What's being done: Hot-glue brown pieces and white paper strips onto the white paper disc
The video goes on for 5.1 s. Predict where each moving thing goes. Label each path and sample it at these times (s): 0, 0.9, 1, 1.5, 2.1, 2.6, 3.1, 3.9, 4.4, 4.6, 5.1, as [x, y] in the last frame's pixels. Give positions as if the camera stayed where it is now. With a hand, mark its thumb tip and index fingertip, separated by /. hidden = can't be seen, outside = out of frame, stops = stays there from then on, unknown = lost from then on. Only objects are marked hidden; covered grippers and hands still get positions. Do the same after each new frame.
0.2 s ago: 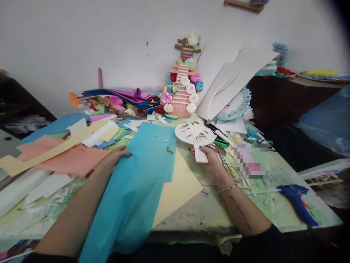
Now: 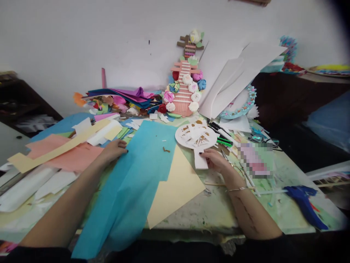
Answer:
large turquoise paper sheet: [134, 183] [142, 171] stops
small brown paper piece: [166, 150] [174, 143] hidden hidden hidden hidden hidden hidden hidden hidden hidden
small white paper strip: [164, 140] hidden hidden hidden [178, 138] [182, 143] [186, 145] [187, 147] [188, 148] stops
left hand: [136, 148]/[135, 142] [171, 138]/[172, 139] [173, 137]/[173, 138] [174, 139]/[175, 138] [189, 141]/[188, 140] [194, 147]/[192, 145] [199, 150]/[196, 148] [198, 152]/[198, 149] [198, 153]/[199, 150] stops
right hand: [206, 150]/[207, 153] [177, 146]/[175, 146] [190, 137]/[184, 136] [217, 132]/[218, 131] [217, 131]/[218, 131] [217, 132]/[218, 130] [215, 132]/[215, 130] stops

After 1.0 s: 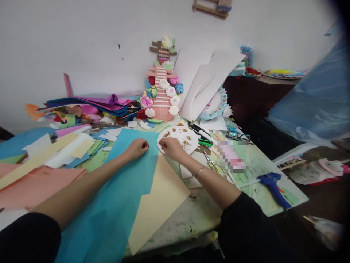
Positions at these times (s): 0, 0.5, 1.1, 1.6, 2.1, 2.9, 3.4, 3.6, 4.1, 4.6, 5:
small white paper strip: hidden hidden [157, 147] [161, 152] [166, 153] [167, 155] [168, 156] [169, 156] stops
left hand: [154, 145]/[155, 146] [155, 147]/[156, 146] [170, 148]/[169, 147] [176, 154]/[174, 152] [181, 156]/[178, 154] [180, 158]/[180, 155] [180, 159]/[181, 156] [180, 160]/[182, 156] stops
right hand: [171, 143]/[166, 142] [198, 134]/[200, 133] [198, 134]/[199, 133] [198, 134]/[199, 132] [196, 135]/[197, 132] [195, 136]/[196, 134] [194, 136]/[195, 133] [195, 136]/[195, 133] [194, 136]/[195, 133] [197, 134]/[197, 132] [194, 136]/[195, 133]

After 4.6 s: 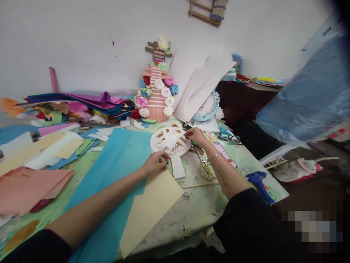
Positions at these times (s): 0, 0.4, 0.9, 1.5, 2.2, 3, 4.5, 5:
white paper disc with handle: [170, 141] [170, 141] [170, 141] [170, 141] [170, 141] [170, 142] [149, 163] [150, 161]
blue hot glue gun: [258, 181] [258, 181] [258, 181] [258, 181] [258, 181] [258, 181] [261, 180] [233, 178]
small white paper strip: [163, 159] [163, 159] [164, 158] [165, 156] [173, 154] hidden [153, 169] [155, 168]
left hand: [174, 161]/[176, 158] [175, 162]/[177, 158] [176, 161]/[177, 158] [180, 157]/[178, 154] [183, 153]/[181, 151] [189, 181]/[190, 167] [164, 183]/[160, 177] [164, 177]/[163, 174]
right hand: [190, 135]/[191, 133] [188, 137]/[189, 134] [190, 135]/[191, 133] [192, 146]/[191, 147] [187, 152]/[185, 150] [203, 138]/[199, 137] [265, 187]/[273, 188] unknown

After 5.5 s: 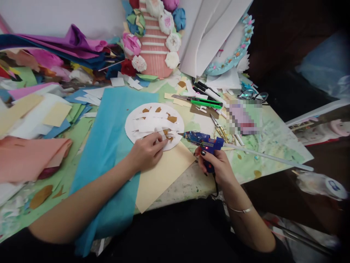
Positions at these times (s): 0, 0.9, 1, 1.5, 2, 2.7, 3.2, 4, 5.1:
blue hot glue gun: [207, 142] [196, 147] [195, 146] [190, 145] [196, 145] [199, 146] [202, 148] [212, 145] [213, 145]
left hand: [169, 145]/[176, 140] [170, 143]/[175, 141] [169, 141]/[174, 139] [170, 143]/[177, 141] [172, 145]/[177, 139] [168, 141]/[170, 141] [176, 136]/[179, 130] stops
right hand: [209, 149]/[206, 152] [198, 153]/[200, 159] [196, 153]/[201, 160] [192, 151]/[198, 159] [196, 152]/[202, 161] [198, 152]/[199, 160] [200, 153]/[198, 155] [209, 151]/[206, 153] [208, 151]/[205, 154]

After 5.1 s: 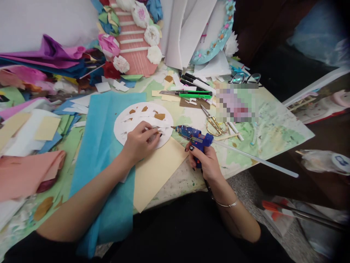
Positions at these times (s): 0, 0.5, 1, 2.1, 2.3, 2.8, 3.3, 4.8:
blue hot glue gun: [198, 138] [198, 138] [199, 138] [199, 138] [199, 138] [199, 138] [199, 138] [178, 144]
left hand: [165, 131]/[167, 129] [164, 130]/[165, 130] [164, 129]/[165, 127] [163, 130]/[162, 133] [164, 130]/[165, 129] [163, 129]/[165, 127] [159, 127]/[161, 125] [155, 134]/[159, 132]
right hand: [197, 145]/[195, 148] [198, 144]/[195, 148] [198, 145]/[196, 148] [197, 145]/[195, 148] [198, 145]/[195, 148] [198, 145]/[195, 147] [197, 145]/[195, 148] [179, 150]/[187, 158]

